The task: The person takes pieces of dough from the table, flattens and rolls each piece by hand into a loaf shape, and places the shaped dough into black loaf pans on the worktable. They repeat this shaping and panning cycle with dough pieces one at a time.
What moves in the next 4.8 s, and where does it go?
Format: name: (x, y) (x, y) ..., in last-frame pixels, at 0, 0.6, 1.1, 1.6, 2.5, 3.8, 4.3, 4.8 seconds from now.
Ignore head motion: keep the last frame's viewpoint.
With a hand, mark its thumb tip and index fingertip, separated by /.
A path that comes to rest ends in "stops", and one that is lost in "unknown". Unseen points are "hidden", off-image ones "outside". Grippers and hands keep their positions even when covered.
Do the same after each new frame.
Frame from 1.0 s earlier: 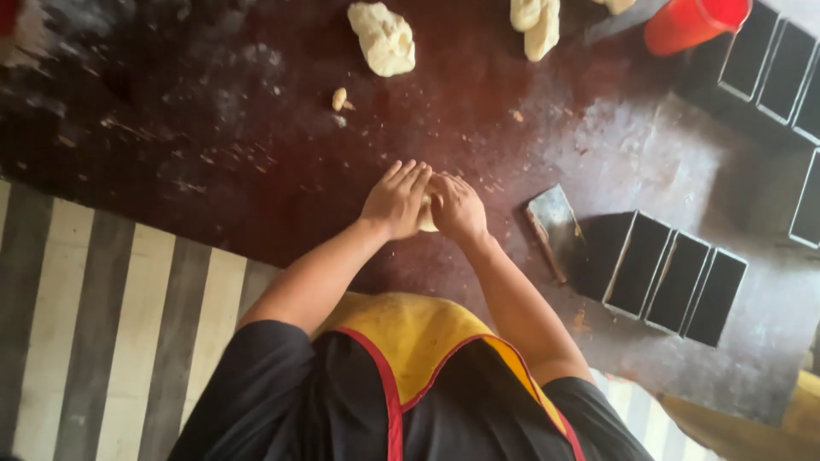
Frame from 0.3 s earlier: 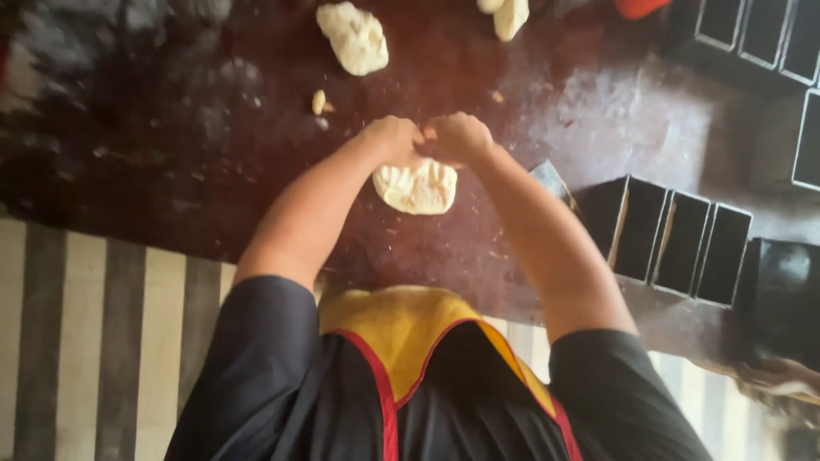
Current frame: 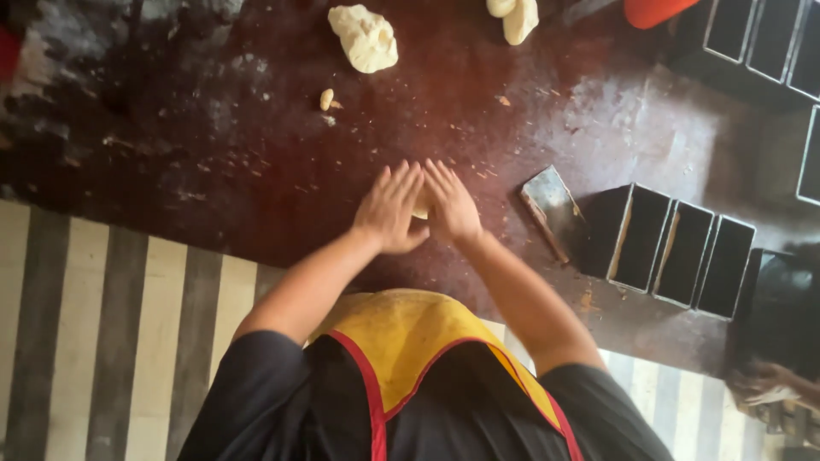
piece of pale dough: (420, 209) (438, 193) (430, 199) (438, 195) (449, 136) (440, 141) (441, 178) (459, 206)
left hand: (423, 226)/(415, 171) (426, 184)/(426, 178) (446, 207)/(444, 164) (441, 210)/(448, 183) (472, 108)/(464, 67) (438, 122)/(429, 75) (424, 184)/(401, 138) (424, 210)/(433, 190)
right hand: (431, 206)/(423, 170) (459, 152)/(452, 144) (420, 198)/(432, 160) (426, 211)/(460, 172) (461, 111)/(490, 83) (464, 145)/(492, 118) (473, 202)/(500, 171) (488, 229)/(493, 211)

